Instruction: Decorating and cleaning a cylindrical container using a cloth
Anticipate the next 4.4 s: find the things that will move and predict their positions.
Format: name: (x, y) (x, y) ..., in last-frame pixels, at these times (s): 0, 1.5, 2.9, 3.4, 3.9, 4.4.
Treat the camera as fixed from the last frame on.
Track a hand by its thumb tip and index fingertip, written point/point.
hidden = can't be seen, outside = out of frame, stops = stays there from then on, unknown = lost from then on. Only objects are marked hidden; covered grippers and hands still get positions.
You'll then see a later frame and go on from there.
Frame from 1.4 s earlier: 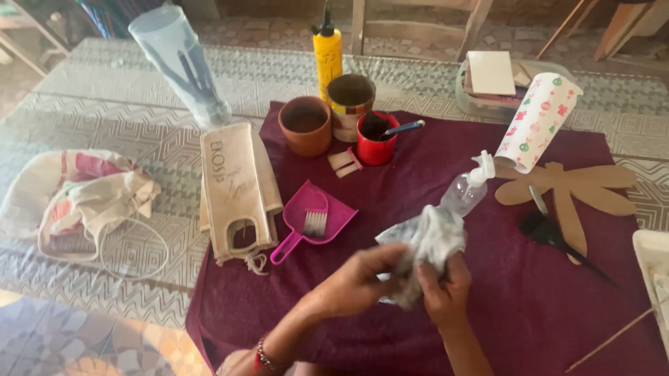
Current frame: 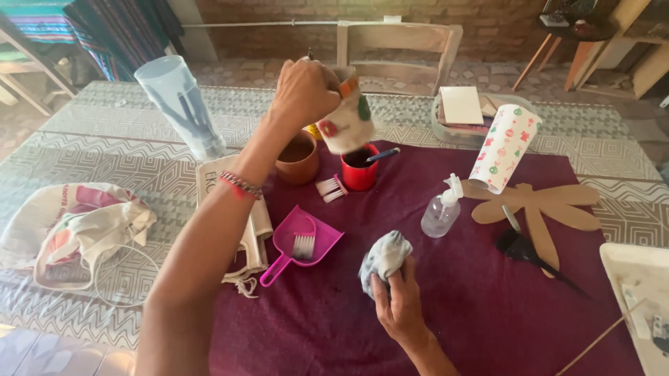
twine-wrapped can with mosaic flowers: (344, 115) (389, 205) (368, 227) (365, 230) (370, 239) (358, 261)
grey cleaning cloth: (384, 260) (396, 243) (405, 246) (402, 253) (430, 259) (397, 280)
left hand: (322, 97)/(336, 106) (357, 223)/(362, 211) (323, 266)/(347, 262) (320, 269)/(344, 265) (332, 273)/(336, 270) (351, 295)/(362, 257)
right hand: (375, 276)/(380, 254) (394, 259)/(388, 246) (418, 252)/(396, 238) (405, 255)/(395, 248) (440, 259)/(432, 242) (398, 256)/(395, 238)

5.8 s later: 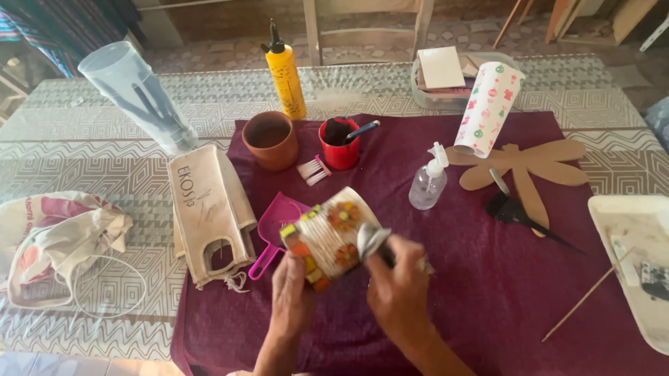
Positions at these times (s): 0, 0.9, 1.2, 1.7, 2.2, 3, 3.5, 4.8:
twine-wrapped can with mosaic flowers: (332, 237) (337, 233) (332, 226) (326, 225) (321, 233) (330, 234) (323, 227) (322, 221)
grey cleaning cloth: (374, 243) (341, 273) (341, 279) (347, 282) (352, 272) (391, 256) (362, 258) (373, 267)
left hand: (294, 257)/(320, 249) (291, 246)/(323, 233) (297, 259)/(288, 234) (288, 247)/(283, 225) (267, 234)/(297, 222) (283, 245)/(309, 233) (297, 268)/(305, 233) (295, 266)/(285, 249)
right hand: (379, 256)/(368, 240) (339, 284)/(330, 270) (348, 289)/(338, 287) (357, 290)/(341, 273) (365, 267)/(343, 265) (399, 254)/(397, 238) (361, 254)/(356, 235) (387, 264)/(372, 254)

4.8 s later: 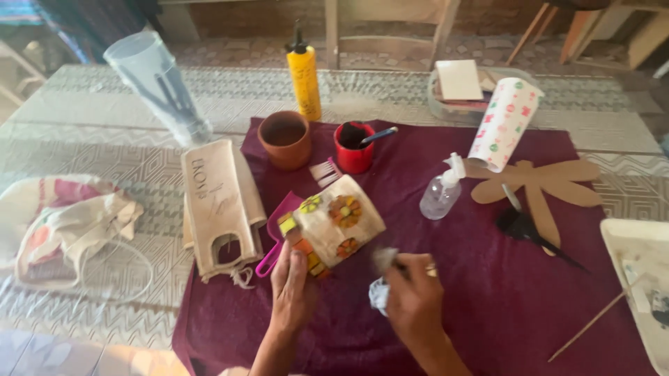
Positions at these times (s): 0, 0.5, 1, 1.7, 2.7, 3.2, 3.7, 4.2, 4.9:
twine-wrapped can with mosaic flowers: (332, 225) (337, 230) (337, 230) (341, 228) (338, 227) (345, 245) (348, 252) (340, 256) (344, 259)
grey cleaning cloth: (383, 275) (362, 268) (385, 292) (354, 279) (358, 300) (400, 302) (414, 297) (381, 281) (383, 294)
left hand: (303, 269)/(294, 251) (308, 261)/(318, 228) (301, 255)/(318, 227) (327, 276)/(338, 268) (338, 280)/(340, 277) (312, 267)/(328, 239) (345, 283)/(334, 240) (327, 291)/(357, 275) (337, 310)/(356, 284)
right hand: (397, 272)/(383, 262) (364, 272)/(352, 257) (401, 278)/(387, 275) (366, 288)/(347, 272) (378, 294)/(355, 284) (417, 302)/(405, 266) (409, 300)/(414, 285) (389, 287)/(379, 274) (385, 314)/(382, 285)

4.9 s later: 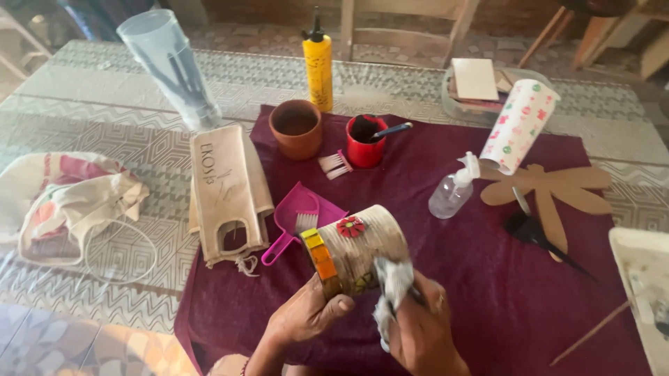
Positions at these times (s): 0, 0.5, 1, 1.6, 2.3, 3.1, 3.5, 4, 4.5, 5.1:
twine-wrapped can with mosaic flowers: (355, 251) (366, 253) (373, 266) (365, 250) (356, 244) (351, 258) (349, 262) (346, 263) (352, 260) (338, 245)
grey cleaning cloth: (393, 288) (383, 289) (368, 276) (354, 288) (396, 312) (384, 278) (379, 272) (403, 275) (379, 298) (370, 281)
left hand: (346, 300)/(365, 276) (364, 309)/(371, 294) (370, 323)/(372, 313) (363, 314)/(347, 308) (358, 301)/(360, 279) (355, 306)/(371, 287) (370, 320)/(352, 313) (358, 328)/(359, 295) (322, 282)/(343, 284) (320, 284)/(345, 272)
right hand: (393, 308)/(393, 279) (389, 309)/(382, 288) (374, 311)/(368, 273) (367, 315)/(350, 281) (391, 299)/(401, 297) (380, 294)/(371, 263) (389, 291)/(376, 271) (409, 284)/(422, 264) (379, 308)/(377, 283) (371, 308)/(374, 281)

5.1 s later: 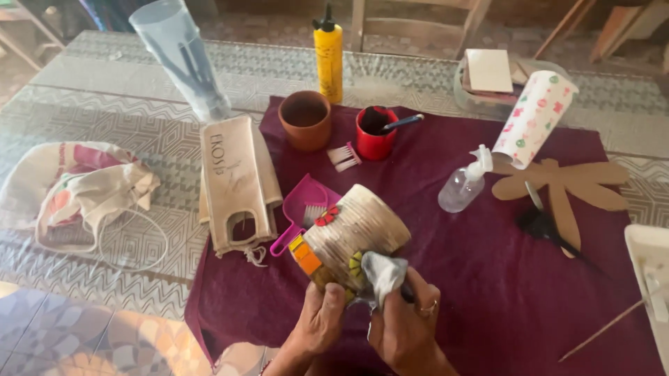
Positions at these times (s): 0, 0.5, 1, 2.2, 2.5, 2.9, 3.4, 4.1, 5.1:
twine-wrapped can with mosaic flowers: (350, 240) (357, 244) (362, 237) (364, 224) (367, 229) (359, 221) (380, 225) (374, 226) (360, 216)
grey cleaning cloth: (383, 278) (382, 281) (379, 277) (348, 254) (344, 247) (355, 271) (358, 258) (346, 258) (404, 305)
left hand: (332, 279)/(356, 268) (328, 275)/(353, 264) (333, 260)/(357, 251) (288, 269)/(362, 219) (279, 262)/(358, 207) (291, 268)/(356, 216) (280, 251)/(371, 205) (275, 226)/(365, 213) (266, 192)/(352, 183)
right hand: (383, 305)/(387, 278) (387, 304)/(386, 276) (380, 300)/(371, 278) (350, 300)/(343, 265) (352, 294)/(339, 259) (347, 308)/(343, 283) (354, 307)/(349, 275) (343, 303)/(337, 272) (410, 298)/(427, 296)

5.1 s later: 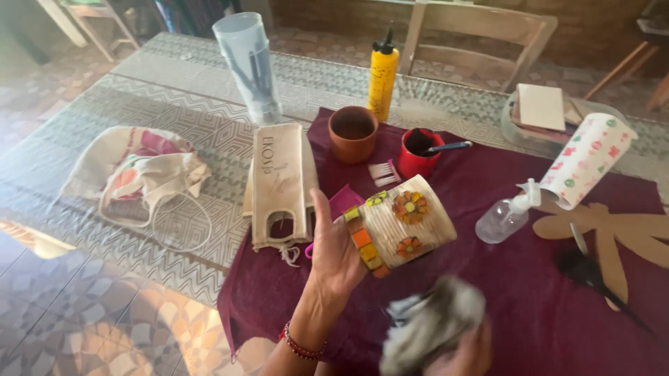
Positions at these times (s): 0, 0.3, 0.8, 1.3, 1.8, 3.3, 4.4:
twine-wrapped can with mosaic flowers: (400, 227) (399, 220) (397, 229) (395, 231) (386, 229) (452, 159) (454, 146)
grey cleaning cloth: (432, 322) (392, 301) (406, 306) (369, 282) (371, 278) (421, 220) (431, 212)
left hand: (313, 192)/(396, 194) (322, 190)/(394, 186) (317, 230)/(388, 224) (304, 256)/(380, 223) (338, 268)/(381, 235) (394, 184)/(432, 163) (416, 148)/(457, 152)
right hand: (439, 316)/(457, 316) (426, 270)/(408, 249) (406, 318)/(412, 304) (361, 312)/(361, 291) (357, 312)/(364, 283) (419, 234)/(421, 217) (436, 220)/(433, 222)

